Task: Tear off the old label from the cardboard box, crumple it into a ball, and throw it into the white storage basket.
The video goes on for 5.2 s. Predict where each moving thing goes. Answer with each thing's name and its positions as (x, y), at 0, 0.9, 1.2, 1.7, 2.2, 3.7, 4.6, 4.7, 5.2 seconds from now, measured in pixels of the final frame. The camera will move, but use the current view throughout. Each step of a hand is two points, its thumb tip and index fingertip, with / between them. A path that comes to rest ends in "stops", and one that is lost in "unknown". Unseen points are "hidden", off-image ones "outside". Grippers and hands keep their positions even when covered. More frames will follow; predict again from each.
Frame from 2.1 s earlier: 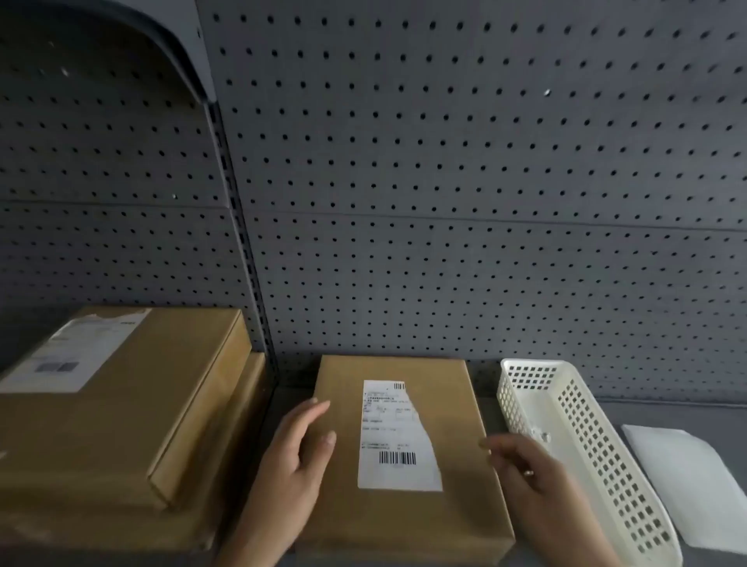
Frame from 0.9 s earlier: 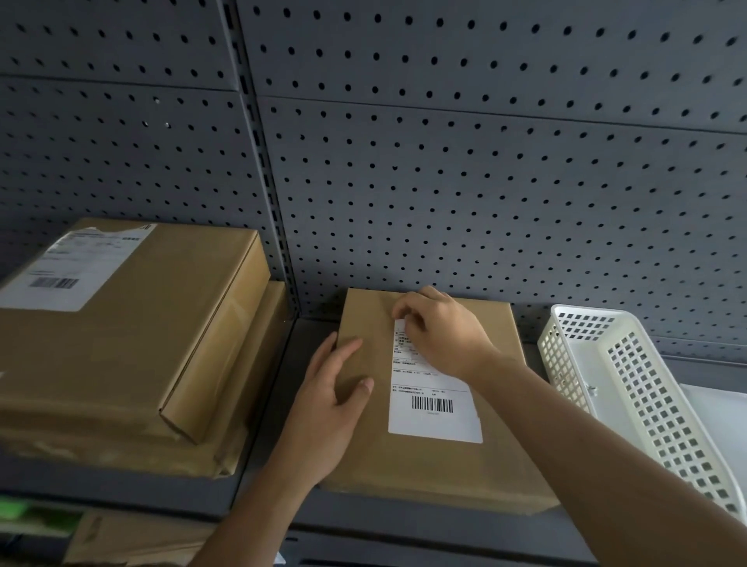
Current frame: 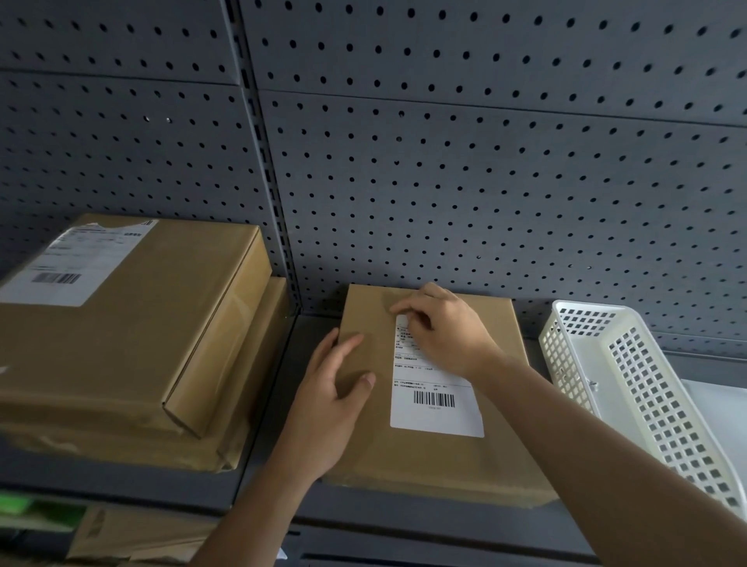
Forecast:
right hand: (415, 314)/(393, 312) (409, 318)/(400, 317) (427, 315)/(408, 316) (411, 317)/(397, 311) (426, 315)/(398, 309) (449, 336)/(437, 340) (464, 358)/(459, 361) (459, 357)/(456, 354) (452, 349)/(438, 339)

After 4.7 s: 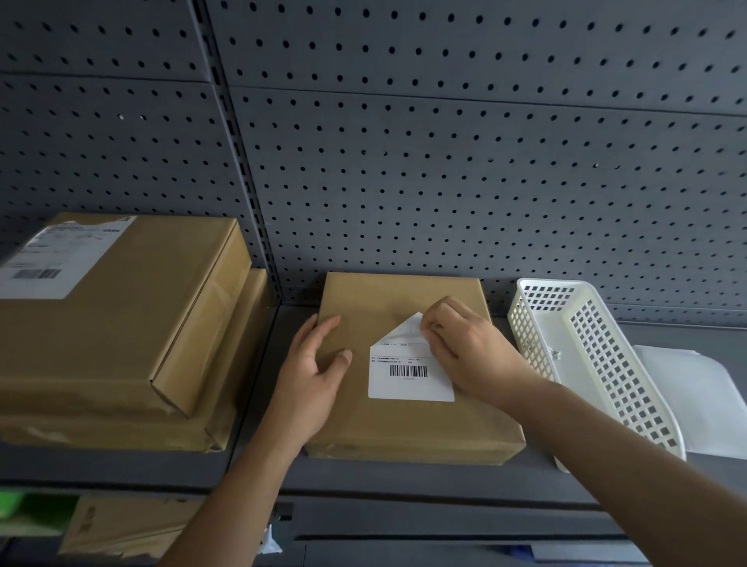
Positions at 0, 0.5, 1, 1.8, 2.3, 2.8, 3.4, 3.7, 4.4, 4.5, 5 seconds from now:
torn old shipping label: (410, 361) (410, 364) (403, 365) (401, 369) (406, 369) (412, 373) (418, 378) (421, 379) (433, 388) (435, 391) (452, 408)
right hand: (430, 331)/(427, 328) (424, 326)/(412, 317) (423, 341)/(418, 336) (426, 372)/(420, 371) (461, 395)/(436, 378) (467, 401)/(443, 382) (473, 403)/(455, 391) (473, 407)/(460, 395) (500, 411)/(481, 405) (504, 418)/(484, 409) (538, 440)/(512, 428)

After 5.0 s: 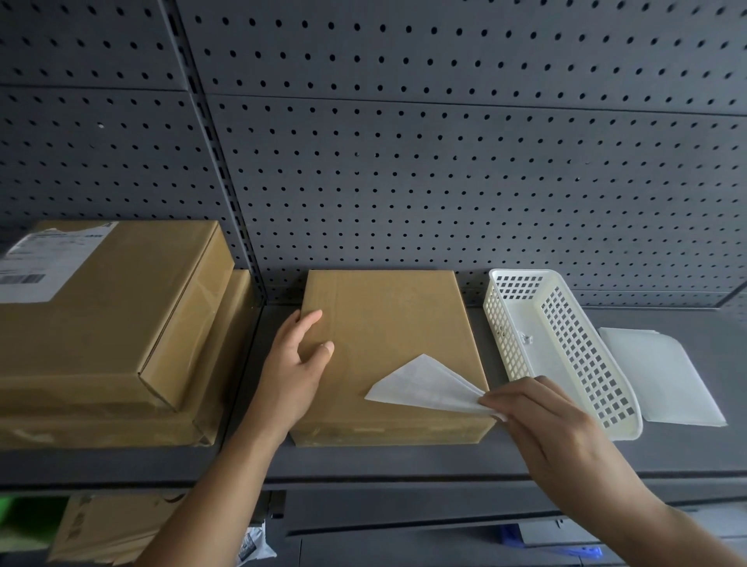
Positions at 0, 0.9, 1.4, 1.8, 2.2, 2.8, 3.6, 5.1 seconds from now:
torn old shipping label: (426, 387) (487, 421) (630, 392) (706, 367) outside outside outside (529, 334)
left hand: (330, 338)/(324, 305) (332, 338)/(326, 305) (333, 339)/(329, 306) (336, 340)/(332, 311) (361, 319)/(365, 291) (483, 349)/(488, 319) (504, 355)/(516, 324) (461, 357)/(481, 321)
right hand: (504, 410)/(482, 402) (589, 428)/(563, 426) (654, 390)/(668, 376) (724, 366)/(740, 338) outside outside outside (546, 333)/(532, 320)

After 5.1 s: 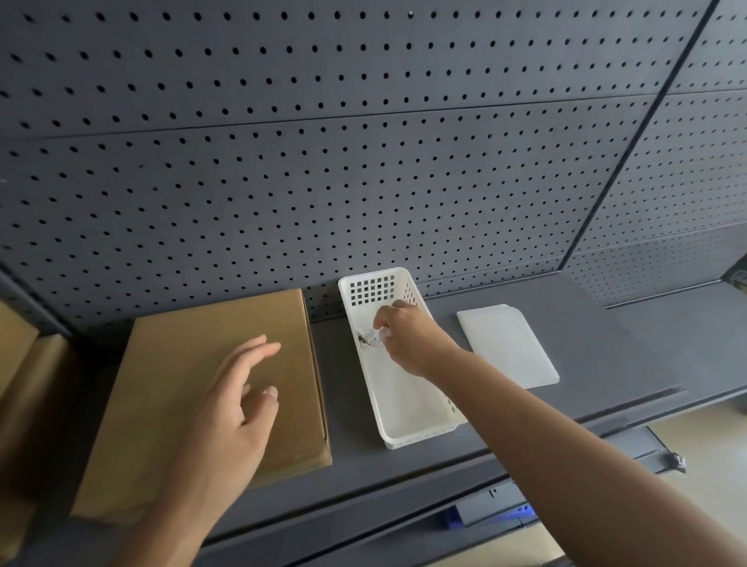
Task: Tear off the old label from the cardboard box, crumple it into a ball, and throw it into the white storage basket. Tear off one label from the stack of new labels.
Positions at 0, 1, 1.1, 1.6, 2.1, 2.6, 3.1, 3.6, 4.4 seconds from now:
torn old shipping label: (379, 337) (373, 355) stops
new shipping label: hidden hidden hidden hidden (536, 364) (576, 416) (565, 431) (570, 429) (564, 425)
folded label stack with backing strip: (508, 345) (508, 345) (508, 345) (506, 345) (536, 363) (549, 389) (548, 402) (548, 395) (543, 394)
left hand: (271, 388)/(284, 346) (285, 392)/(297, 352) (288, 391)/(299, 351) (327, 387)/(339, 345) (456, 373)/(473, 342) (612, 501)/(586, 490) (587, 501)/(592, 509) (602, 494)/(617, 502) (582, 493)/(608, 491)
right hand: (390, 334)/(378, 322) (480, 331)/(509, 313) (473, 334)/(508, 313) (490, 329)/(512, 304) (572, 420)/(623, 361) (593, 525)/(659, 450) (630, 557)/(639, 490) (601, 490)/(585, 471) (588, 488)/(577, 474)

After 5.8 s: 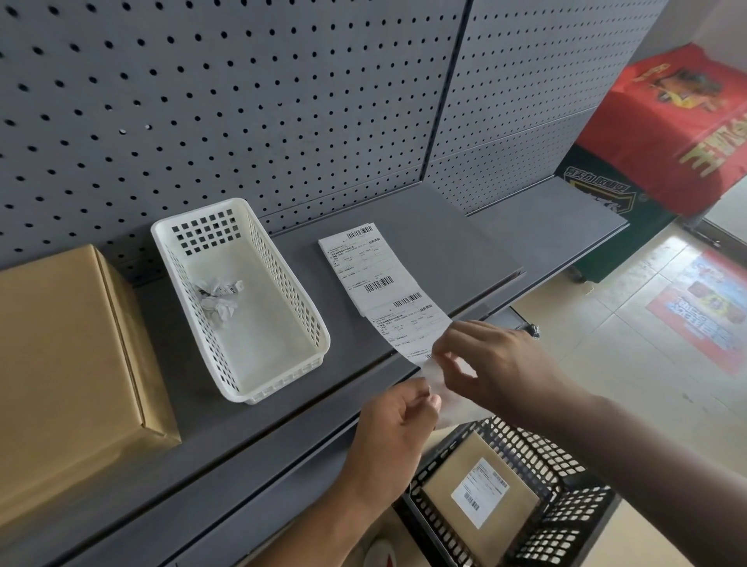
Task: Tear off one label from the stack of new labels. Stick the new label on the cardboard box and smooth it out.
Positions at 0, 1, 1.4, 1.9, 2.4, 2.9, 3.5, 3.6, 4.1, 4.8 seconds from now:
new shipping label: (414, 329) (445, 273) (449, 246) (438, 202) (459, 170) (379, 300) (168, 378) (118, 390) outside outside
folded label stack with backing strip: (391, 304) (398, 303) (405, 295) (393, 302) (326, 298) stops
left hand: (437, 396)/(434, 428) (430, 405)/(440, 423) (428, 409)/(443, 410) (427, 413)/(444, 414) (415, 404)/(417, 388) (337, 320)/(384, 320) (128, 427)/(154, 389) (71, 442)/(101, 404) outside outside
right hand: (442, 359)/(439, 357) (455, 227)/(452, 228) (461, 186)/(459, 192) (471, 141)/(466, 146) (497, 133)/(485, 132) (393, 365)/(379, 365) (263, 378)/(239, 364) (222, 359)/(198, 340) outside outside

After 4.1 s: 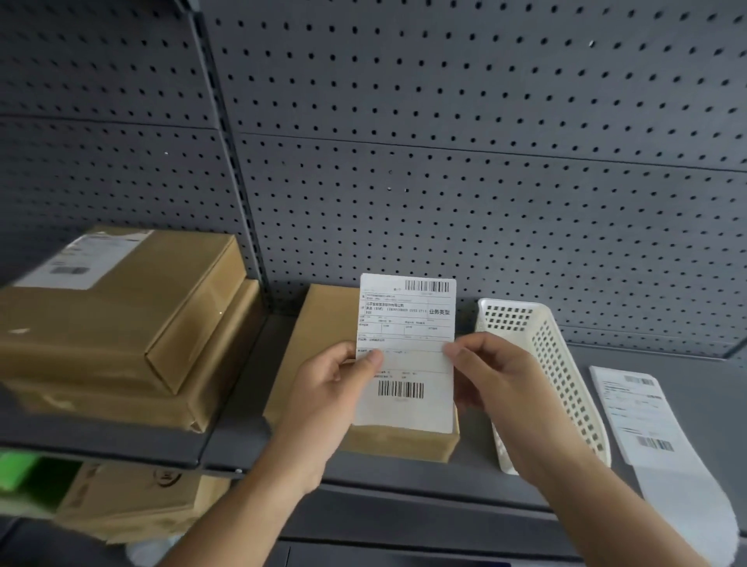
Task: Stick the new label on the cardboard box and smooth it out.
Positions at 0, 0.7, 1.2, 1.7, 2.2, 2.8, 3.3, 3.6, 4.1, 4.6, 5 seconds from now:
new shipping label: (405, 352) (374, 336) (376, 335) (376, 337) (376, 338) (375, 340) (375, 342) (375, 341) (378, 345) stops
left hand: (378, 353)/(389, 356) (353, 322)/(342, 338) (357, 321)/(338, 337) (359, 321)/(339, 337) (360, 324)/(339, 338) (358, 327)/(337, 337) (356, 327)/(334, 332) (356, 327)/(347, 307) (362, 299)/(323, 277) (362, 295)/(323, 280) (353, 293)/(324, 280)
right hand: (452, 348)/(443, 360) (408, 326)/(404, 338) (406, 328)/(408, 340) (410, 331)/(413, 342) (408, 332)/(412, 340) (407, 332)/(412, 341) (413, 335)/(417, 340) (409, 327)/(416, 324) (382, 300)/(440, 293) (386, 294)/(437, 297) (408, 293)/(437, 296)

